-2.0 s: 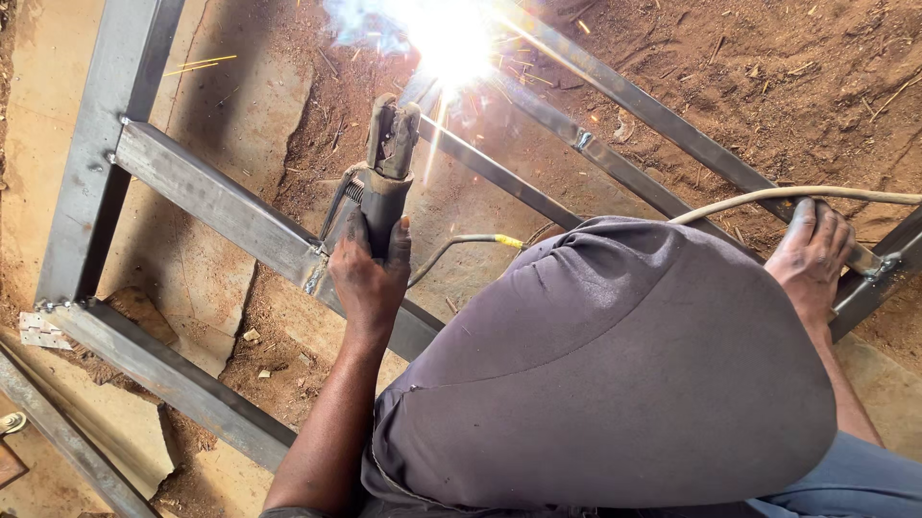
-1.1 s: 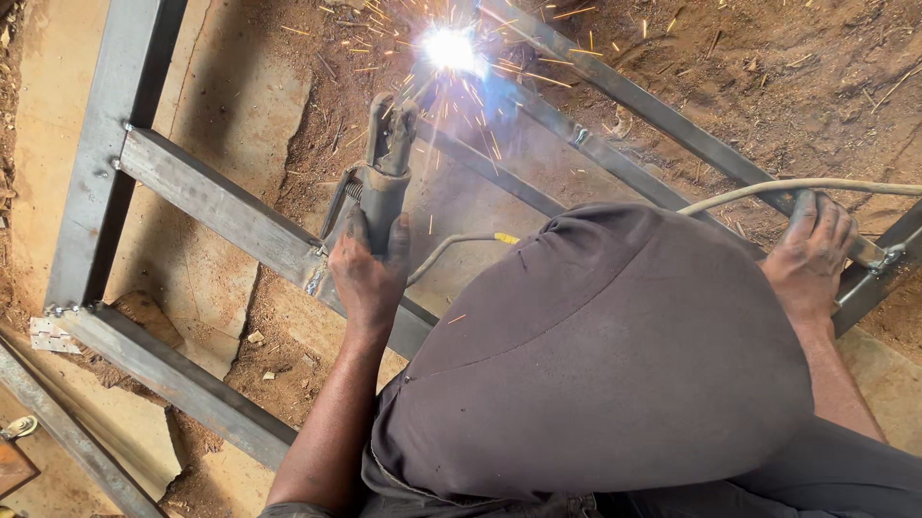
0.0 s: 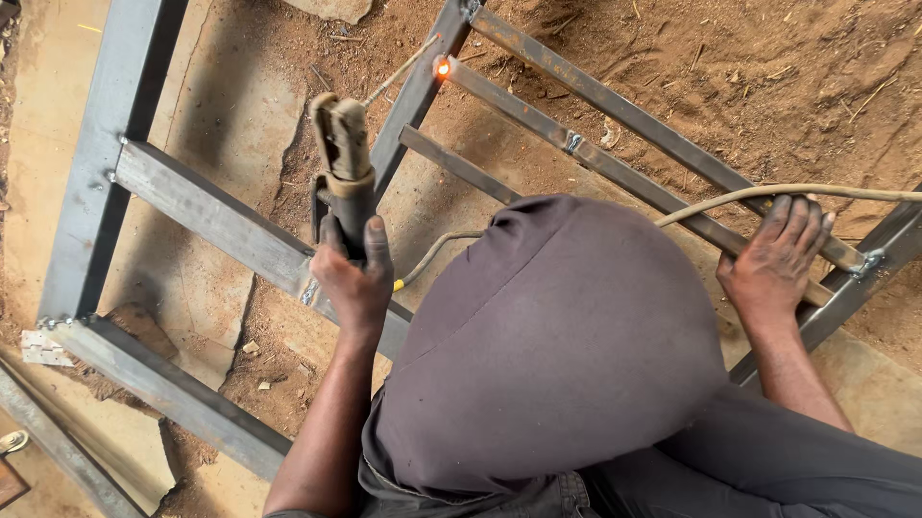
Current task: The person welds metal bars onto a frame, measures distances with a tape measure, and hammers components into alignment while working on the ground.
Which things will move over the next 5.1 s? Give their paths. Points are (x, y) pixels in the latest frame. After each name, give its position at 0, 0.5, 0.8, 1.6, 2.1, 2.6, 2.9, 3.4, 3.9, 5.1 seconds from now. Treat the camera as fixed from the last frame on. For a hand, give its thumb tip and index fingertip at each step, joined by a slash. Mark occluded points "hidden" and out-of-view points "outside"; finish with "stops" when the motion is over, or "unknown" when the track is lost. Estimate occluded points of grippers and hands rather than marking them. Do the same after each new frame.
welding electrode holder: (346, 180) hidden hidden (692, 24) stops
blue and white tape measure: hidden hidden (753, 432) (753, 432) (743, 433) (831, 327) (823, 290) (795, 335) (691, 381) (691, 380)
thin square steel bar with weld spot: (628, 178) (628, 178) (628, 178) (628, 178) (628, 178) (628, 178) (628, 178) (628, 178) (628, 178) (646, 231)
left hand: (379, 219)/(346, 212) (471, 41)/(443, 42) (622, 7)/outside (649, 34)/outside (644, 56)/(629, 23) unknown
right hand: (731, 257)/(790, 200) (740, 250)/(780, 215) (728, 258)/(774, 216) (717, 267)/(750, 252) (718, 412)/(761, 432) (908, 340)/(846, 300) (851, 292)/(783, 263) (800, 325)/(775, 313) (704, 359)/(689, 363) (709, 357)/(693, 361)

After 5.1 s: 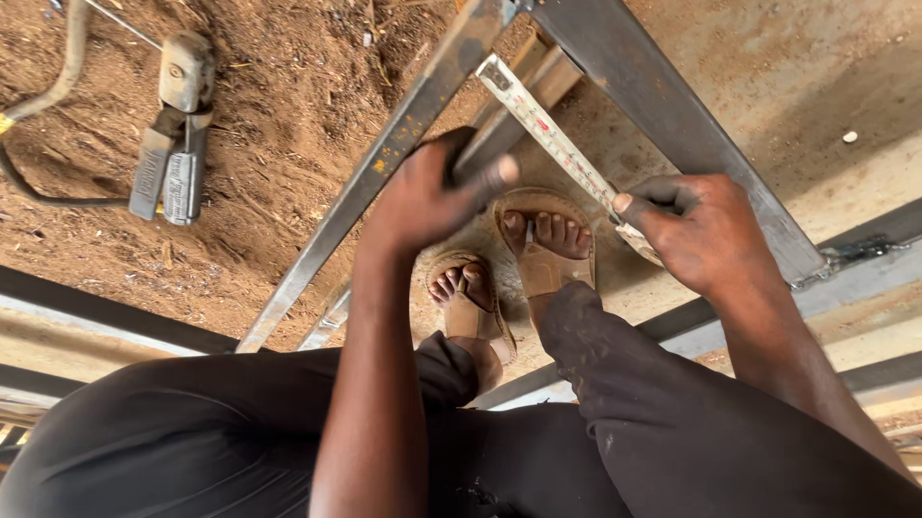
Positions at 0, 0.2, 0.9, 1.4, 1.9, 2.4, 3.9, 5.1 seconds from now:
blue and white tape measure: (648, 230) (646, 230) (644, 230) (644, 233) (635, 208) (674, 202) (782, 117) (782, 117)
thin square steel bar with weld spot: (439, 187) (440, 185) (445, 185) (445, 202) (433, 191) (409, 206) (369, 264) (378, 245)
left hand: (515, 165)/(481, 156) (532, 152)/(487, 155) (537, 146)/(485, 157) (530, 151)/(476, 140) (528, 141)/(475, 120) (527, 161)/(470, 118) (407, 136)/(401, 156) (402, 137)/(401, 157)
right hand: (621, 204)/(629, 201) (619, 202)/(627, 199) (617, 202)/(623, 198) (616, 205)/(630, 199) (613, 192)/(629, 188) (664, 183)/(671, 170) (452, 151)/(455, 131) (421, 91)/(456, 91)

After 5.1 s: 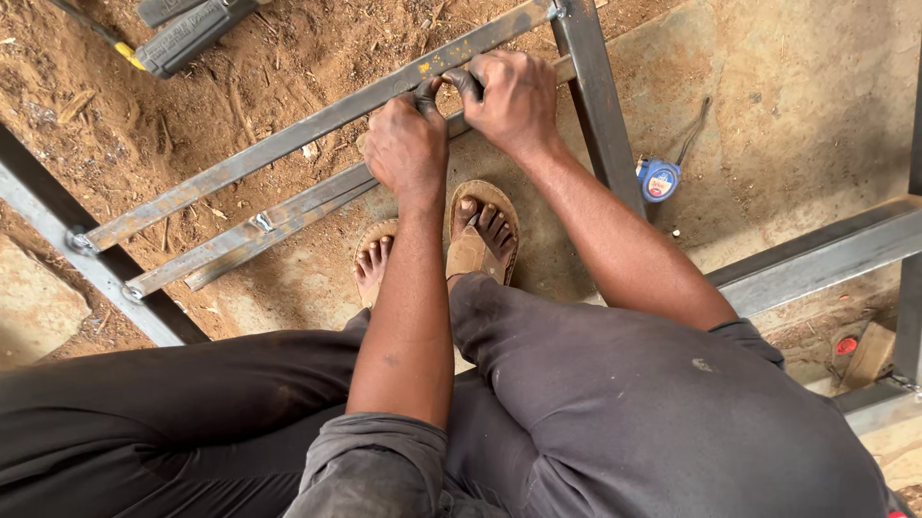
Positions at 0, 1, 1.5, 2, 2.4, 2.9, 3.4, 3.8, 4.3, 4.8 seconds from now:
blue and white tape measure: (658, 180) (658, 180) (658, 180) (658, 180) (658, 180) (658, 180) (658, 180) (664, 174) (567, 113) (579, 122)
thin square steel bar with weld spot: (357, 178) (354, 176) (357, 175) (356, 178) (355, 172) (354, 171) (358, 178) (356, 182) (386, 186) (386, 186)
left hand: (427, 98)/(414, 117) (419, 96)/(418, 113) (427, 85)/(418, 110) (425, 92)/(417, 105) (418, 89)/(414, 104) (426, 87)/(414, 104) (385, 119)/(380, 120) (337, 112)/(339, 115) (546, 133)/(507, 81) (564, 103)/(547, 96)
right hand: (461, 70)/(481, 83) (471, 65)/(478, 66) (466, 67)/(480, 69) (467, 73)/(479, 70) (470, 55)/(483, 69) (467, 58)/(483, 70) (564, 106)/(577, 103) (657, 179)/(690, 154) (639, 75)/(578, 86) (552, 133)/(567, 126)

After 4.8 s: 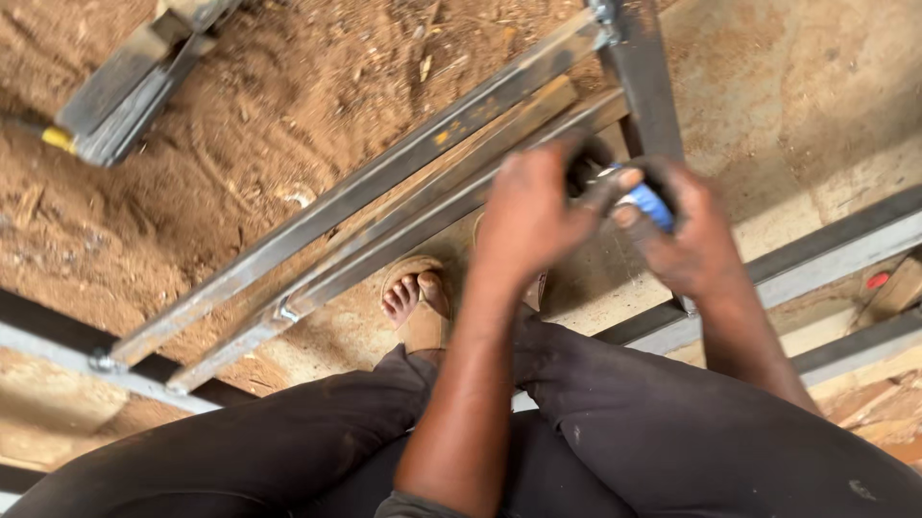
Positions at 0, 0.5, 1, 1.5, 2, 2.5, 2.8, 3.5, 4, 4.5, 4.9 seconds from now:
blue and white tape measure: (644, 201) (623, 272) (629, 259) (629, 262) outside hidden hidden hidden hidden hidden hidden
left hand: (626, 177)/(600, 157) (558, 120)/(551, 101) (530, 57)/(514, 87) (516, 72)/(494, 82) outside/(85, 507) unknown
right hand: (610, 212)/(621, 182) (607, 251)/(599, 248) (608, 234)/(607, 244) (609, 237)/(608, 241) outside/(841, 513) unknown

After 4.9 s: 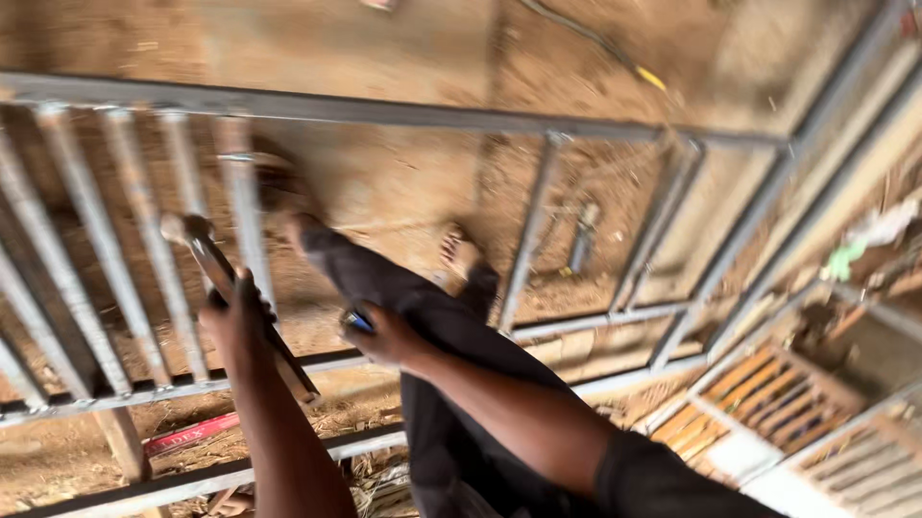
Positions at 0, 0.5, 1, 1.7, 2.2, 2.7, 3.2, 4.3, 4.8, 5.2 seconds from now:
blue and white tape measure: (357, 324) (863, 247) (770, 215) (685, 207) (681, 211) (697, 210) (725, 206) (648, 161) stops
hammer: (238, 299) (390, 356) (631, 243) (650, 211) (648, 212) (622, 233) (597, 194) stops
thin square steel bar with weld spot: (660, 227) (660, 227) (660, 227) (648, 197) (655, 201) (677, 207) (717, 198) (717, 198) (717, 198) (693, 201)
left hand: (244, 274)/(242, 288) (481, 328)/(468, 330) (698, 217)/(685, 225) (709, 189)/(697, 195) (710, 188)/(696, 196) (681, 208)/(661, 213) (659, 187)/(647, 179) (629, 157)/(629, 154) unknown
right hand: (341, 332)/(346, 331) (789, 248)/(778, 235) (736, 213)/(737, 213) (660, 214)/(659, 208) (657, 220)/(660, 216) (668, 220)/(672, 215) (708, 199)/(698, 197) unknown

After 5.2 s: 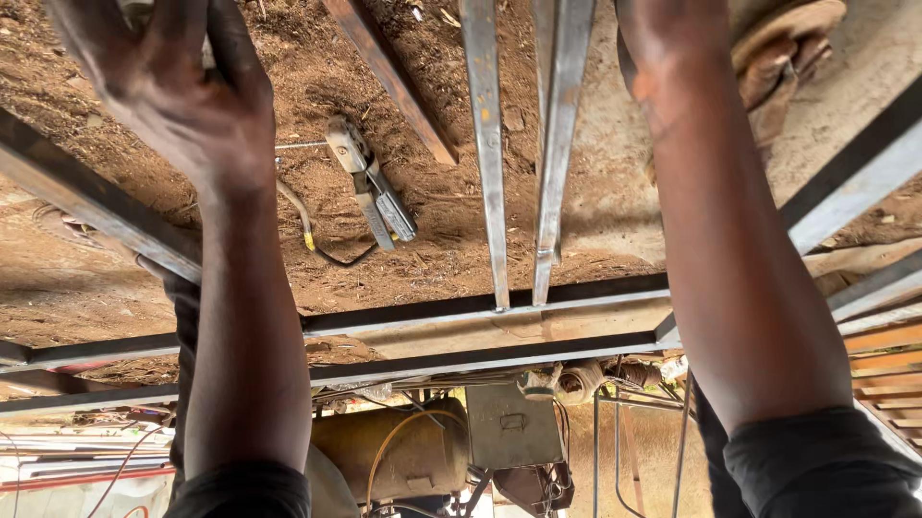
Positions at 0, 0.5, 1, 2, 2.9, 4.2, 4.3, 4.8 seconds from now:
blue and white tape measure: (161, 20) outside (266, 98) (295, 52) stops
hammer: (380, 65) (380, 65) (380, 65) (362, 137) (514, 167) (482, 21) (484, 11) (489, 9)
thin square steel bar with weld spot: (570, 114) (572, 90) (570, 89) (564, 95) (564, 62) (572, 90) (572, 92) (563, 102)
left hand: outside outside (303, 74)/(246, 52) (369, 136)/(337, 99) (535, 101)/(508, 107) (509, 31)/(463, 16) (515, 28)/(467, 20) (534, 45)/(479, 9)

